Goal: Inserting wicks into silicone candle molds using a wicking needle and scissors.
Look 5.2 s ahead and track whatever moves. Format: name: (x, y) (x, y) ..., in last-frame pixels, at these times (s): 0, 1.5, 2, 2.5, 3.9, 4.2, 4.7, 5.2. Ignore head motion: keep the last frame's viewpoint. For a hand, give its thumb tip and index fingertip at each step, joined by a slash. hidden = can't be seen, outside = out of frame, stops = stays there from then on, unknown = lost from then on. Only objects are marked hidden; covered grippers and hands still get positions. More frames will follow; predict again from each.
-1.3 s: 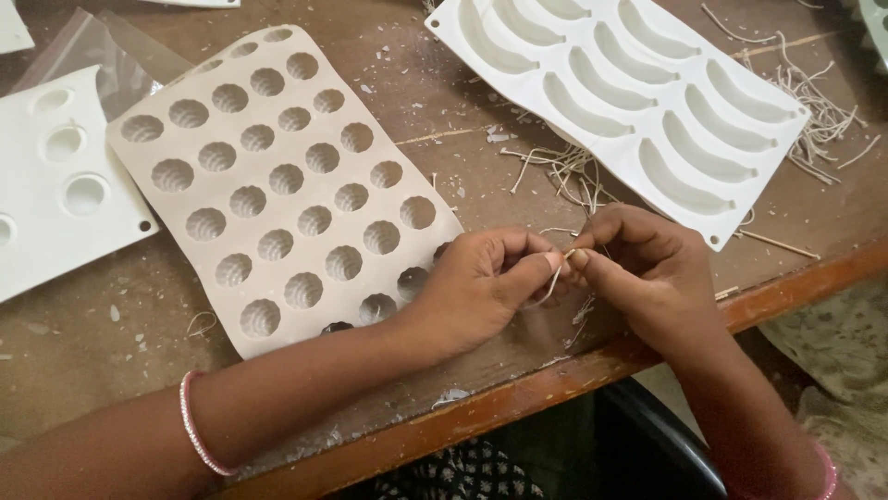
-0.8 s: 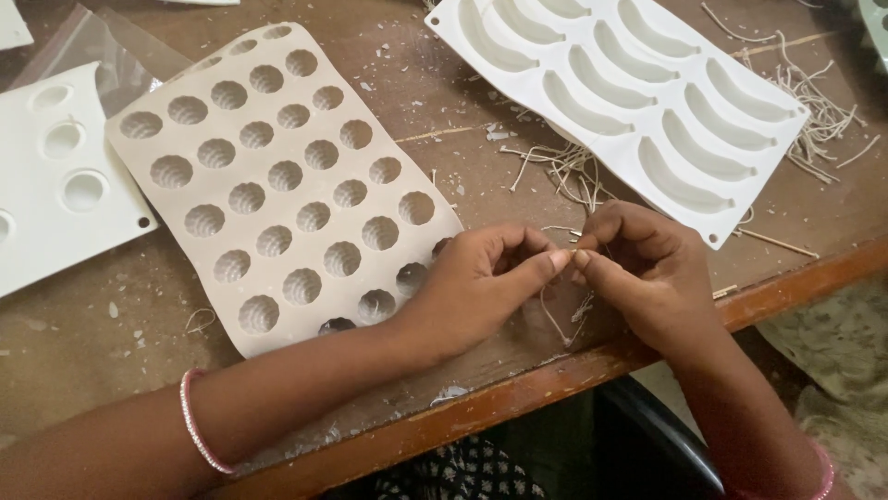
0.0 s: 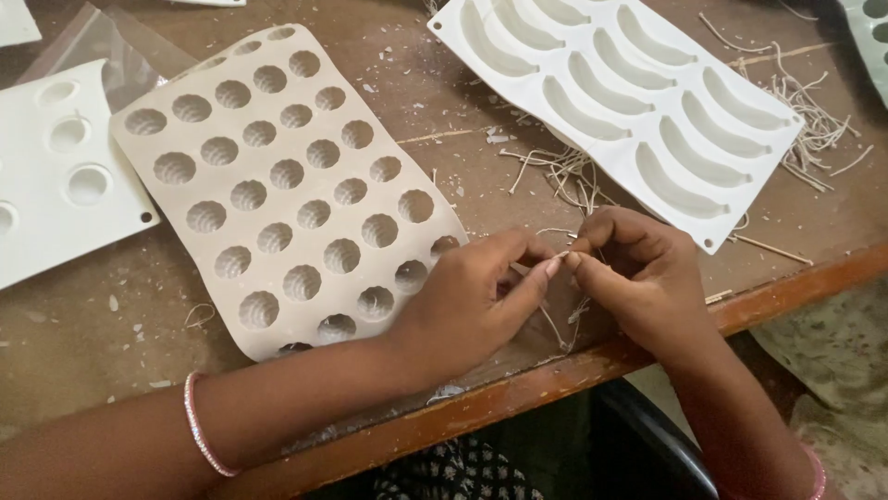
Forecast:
metal wicking needle: (569, 257) hidden hidden hidden (572, 427) (515, 439) (498, 472) (498, 471)
white cotton wick: (551, 317) (561, 264) (557, 266) (559, 246) (453, 406) (470, 409) (444, 406) (459, 392)
left hand: (550, 277)/(553, 276) (550, 277)/(543, 267) (545, 270)/(535, 260) (538, 242)/(538, 228) (419, 397)/(458, 389) (448, 408)/(473, 387) (403, 400)/(438, 391) (409, 405)/(437, 377)
right hand: (572, 262)/(576, 260) (572, 274)/(576, 273) (570, 274)/(575, 274) (579, 262)/(582, 263) (558, 355)/(541, 327) (476, 443)/(478, 392) (484, 421)/(475, 385) (471, 420)/(462, 396)

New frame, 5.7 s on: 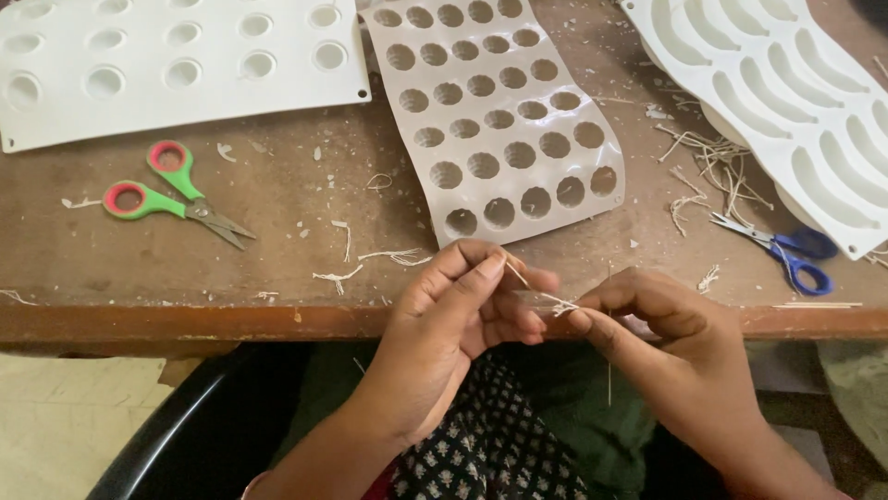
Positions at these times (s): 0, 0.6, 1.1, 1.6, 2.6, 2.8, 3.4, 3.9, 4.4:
metal wicking needle: (609, 375) (584, 343) hidden hidden hidden hidden (557, 279) hidden hidden
white cotton wick: (552, 299) (571, 299) (573, 296) (590, 346) (609, 371) (604, 367) (604, 312) (597, 355) (580, 355)
left hand: (487, 261)/(519, 268) (548, 300)/(578, 292) (551, 292)/(576, 259) (579, 305)/(606, 285) (578, 343)/(606, 293) (567, 338)/(581, 309) (560, 303)/(572, 305) (585, 309)/(588, 298) (578, 297)/(583, 297)
right hand: (586, 323)/(584, 316) (599, 305)/(598, 269) (584, 334)/(589, 310) (605, 355)/(594, 342) (618, 365)/(613, 352) (619, 356)/(608, 339) (622, 288)/(591, 276) (598, 322)/(578, 299) (623, 311)/(618, 251)

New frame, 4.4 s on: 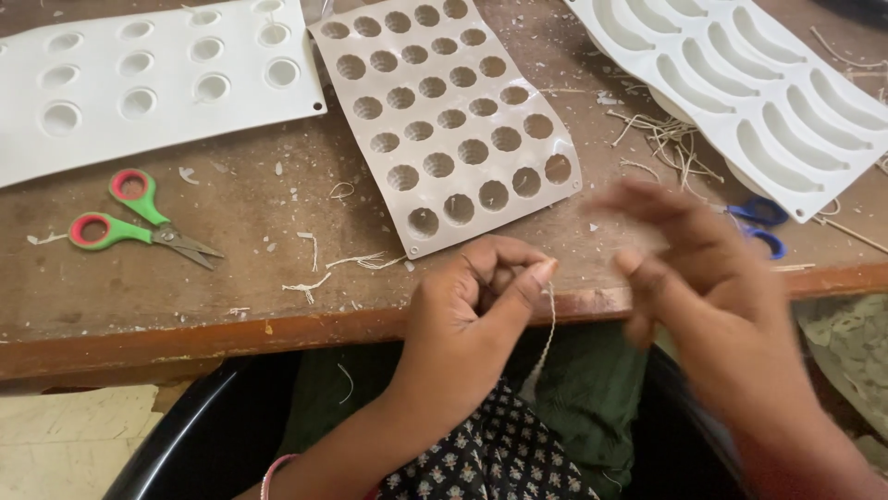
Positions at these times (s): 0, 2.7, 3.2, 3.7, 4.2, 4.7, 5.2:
metal wicking needle: hidden (564, 269) (569, 271) (568, 274) (570, 280) (592, 295) (596, 299)
white cotton wick: (549, 331) hidden hidden hidden (627, 274) (641, 308) (643, 317)
left hand: (542, 275)/(548, 276) (566, 293)/(593, 286) (570, 293)/(598, 286) (573, 299)/(599, 289) (573, 310)/(604, 300) (597, 331)/(622, 321) (596, 333)/(622, 317)
right hand: (590, 286)/(583, 230) (792, 489)/(794, 473) unknown

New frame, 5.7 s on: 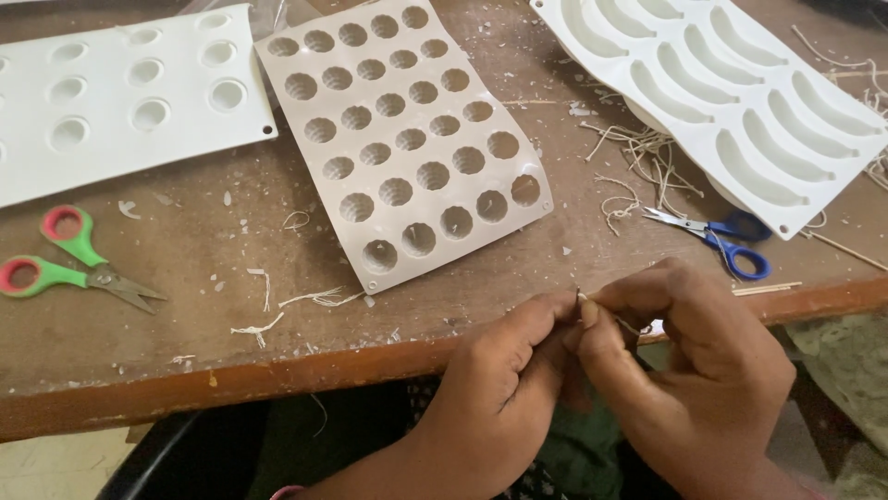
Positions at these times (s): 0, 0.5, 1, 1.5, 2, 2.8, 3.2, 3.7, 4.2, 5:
metal wicking needle: (577, 306) (575, 304) (578, 304) (579, 304) (583, 304) (563, 326) (558, 327) (587, 303) stops
white cotton wick: (624, 324) (624, 328) (626, 327) (628, 327) (628, 318) (594, 298) (580, 316) (572, 332) (588, 305) (581, 325)
left hand: (579, 344)/(601, 329) (573, 340)/(597, 320) (576, 346)/(604, 323) (576, 347)/(604, 325) (575, 351)/(605, 311) (540, 338)/(558, 253) (553, 320)/(577, 281) (565, 313)/(568, 284) (567, 309)/(571, 279) (565, 314)/(569, 290)
right hand: (593, 315)/(608, 302) (590, 314)/(603, 296) (590, 319)/(606, 297) (592, 314)/(608, 302) (596, 313)/(603, 297) (587, 318)/(592, 300) (581, 328)/(584, 306) (588, 322)/(586, 305) (585, 320)/(580, 298) (591, 319)/(581, 293)

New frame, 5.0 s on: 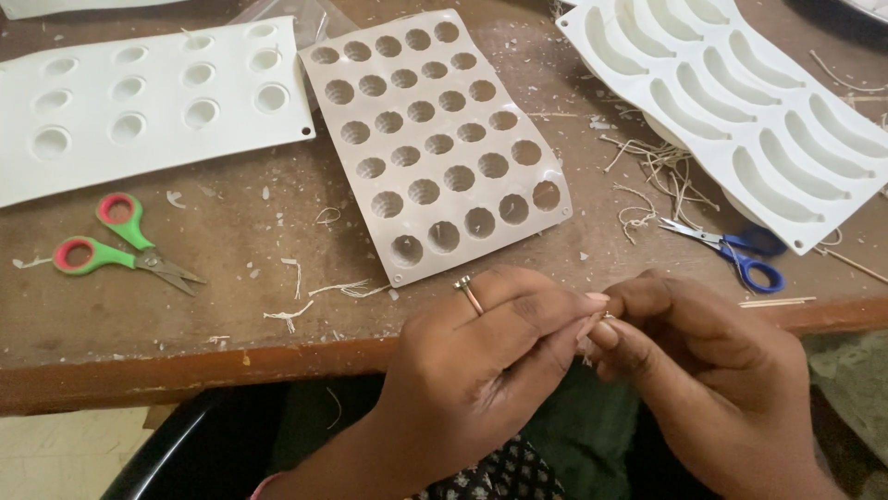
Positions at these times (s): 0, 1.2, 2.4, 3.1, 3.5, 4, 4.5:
metal wicking needle: (602, 319) (593, 329) (576, 344) (557, 363) (546, 374) hidden hidden
white cotton wick: (597, 337) (604, 329) (616, 326) (615, 320) (590, 318) (587, 317) (564, 311)
left hand: (582, 324)/(587, 300) (585, 342)/(594, 305) (581, 327)/(590, 309) (588, 344)/(591, 317) (564, 313)/(558, 307) (571, 327)/(575, 297) (536, 297)/(535, 302)
right hand: (605, 334)/(596, 309) (608, 345)/(595, 321) (608, 339)/(592, 321) (611, 332)/(592, 319) (595, 331)/(576, 319) (591, 330)/(573, 315) (590, 342)/(583, 313)

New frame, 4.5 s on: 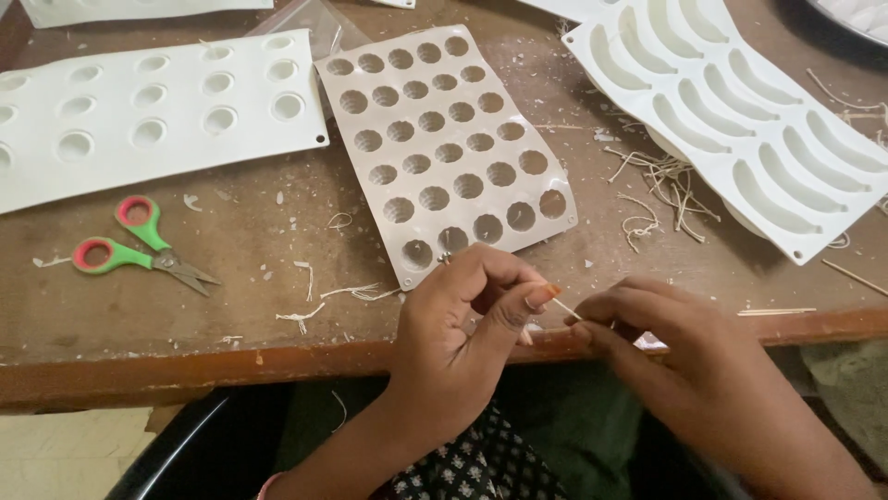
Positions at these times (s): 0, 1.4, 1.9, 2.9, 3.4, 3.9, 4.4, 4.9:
beige silicone mold with ridged cavities: (444, 151) (444, 151) (444, 151) (444, 151) (444, 151) (444, 151) (447, 126) (436, 109)
metal wicking needle: hidden (574, 314) (576, 307) (499, 330) (506, 308) (611, 234) (555, 251) (433, 221)
white cotton wick: (566, 308) (571, 299) (558, 285) (529, 316) (571, 335) (616, 356) (581, 366) (517, 363)
left hand: (539, 294)/(538, 299) (557, 294)/(557, 291) (527, 291)/(543, 258) (515, 342)/(515, 320) (539, 353)/(516, 297) (392, 303)/(421, 256) (419, 228)/(444, 212) (395, 125)/(420, 154)
right hand: (591, 340)/(585, 311) (583, 314)/(569, 289) (589, 312)/(592, 253) (565, 343)/(533, 293) (562, 329)/(554, 272) (630, 277)/(623, 251) (582, 300)/(568, 280) (454, 281)/(451, 258)

